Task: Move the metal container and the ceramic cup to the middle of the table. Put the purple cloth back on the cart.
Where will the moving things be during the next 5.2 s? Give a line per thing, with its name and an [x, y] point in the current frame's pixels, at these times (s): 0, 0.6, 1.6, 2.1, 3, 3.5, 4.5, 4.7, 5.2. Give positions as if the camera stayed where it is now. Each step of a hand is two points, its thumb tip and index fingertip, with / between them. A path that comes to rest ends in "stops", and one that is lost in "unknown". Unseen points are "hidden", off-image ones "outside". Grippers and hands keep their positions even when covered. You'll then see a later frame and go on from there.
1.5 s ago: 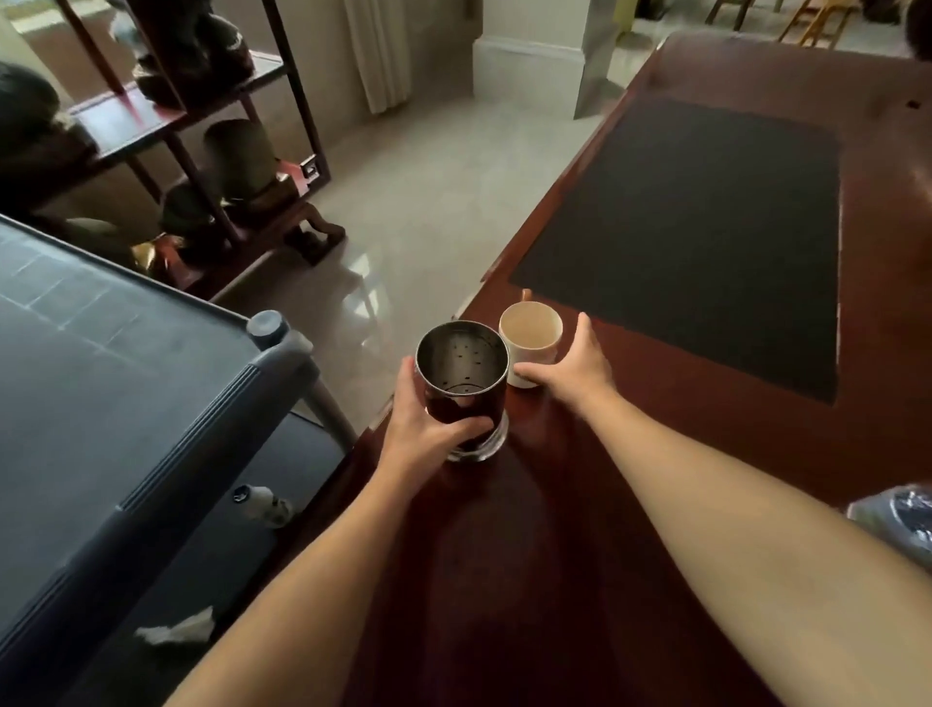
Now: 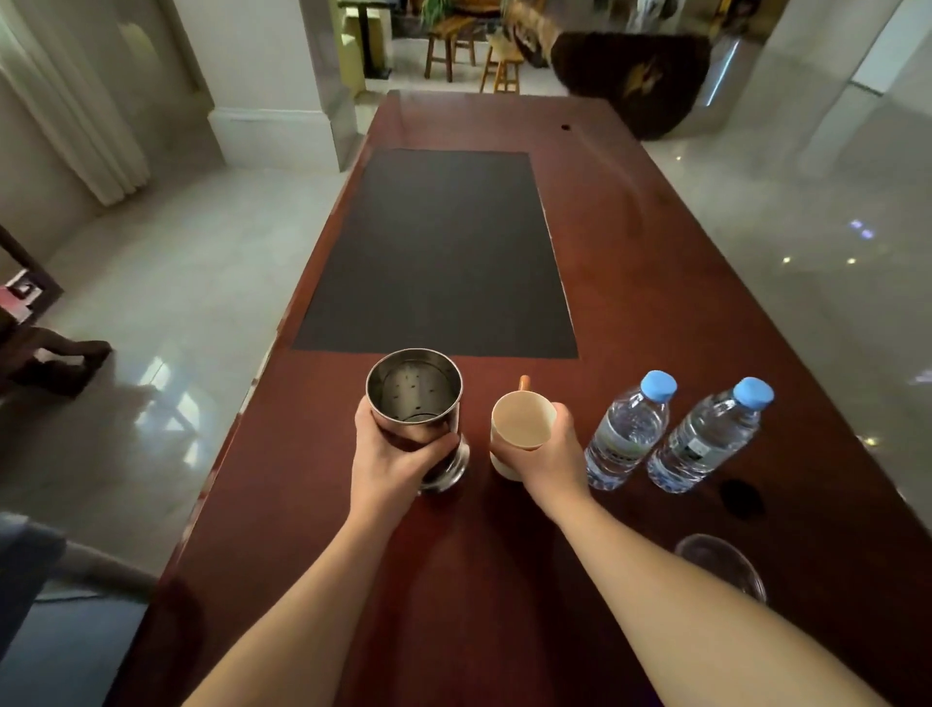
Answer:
purple cloth: hidden outside outside outside outside outside [527, 701] outside outside
left hand: [459, 443]/[395, 387] [470, 438]/[409, 386] [425, 414]/[393, 378] [708, 573]/[598, 484] outside/[650, 669] outside outside/[502, 697] outside outside
right hand: [486, 438]/[534, 411] [492, 446]/[541, 411] [548, 444]/[568, 412] [785, 578]/[780, 484] outside/[853, 654] outside/[729, 700] [573, 699]/[547, 681] outside outside

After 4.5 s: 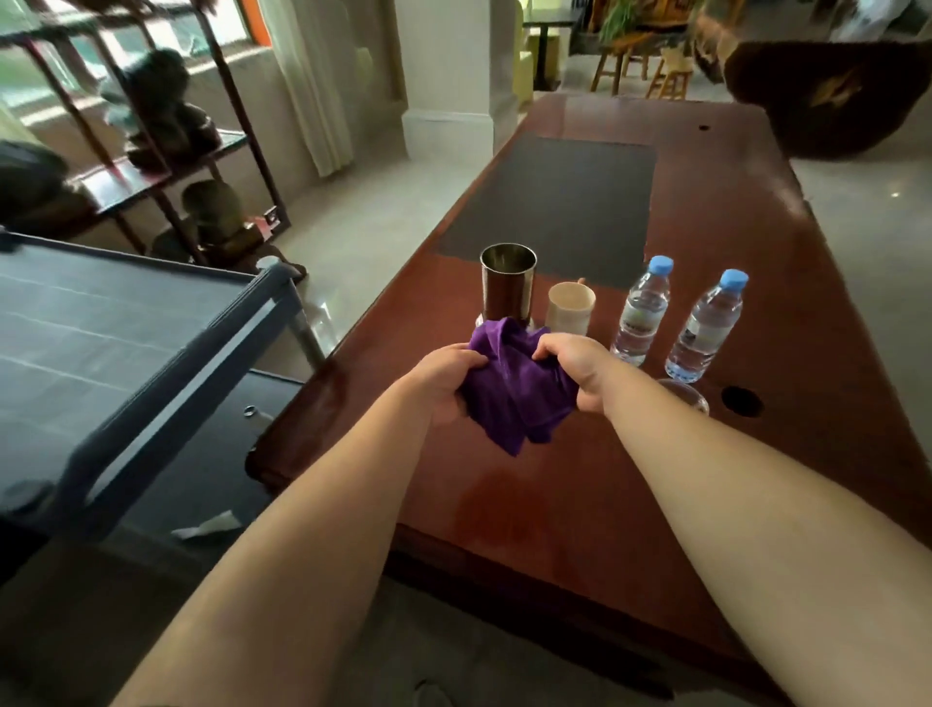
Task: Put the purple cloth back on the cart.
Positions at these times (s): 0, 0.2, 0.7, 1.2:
purple cloth: [514, 385] [423, 368] [199, 380] [136, 417]
left hand: [484, 367]/[499, 352] [388, 353]/[399, 340] [145, 379]/[163, 358] [66, 421]/[22, 413]
right hand: [533, 358]/[523, 353] [433, 339]/[426, 338] [189, 347]/[178, 343] [110, 374]/[96, 357]

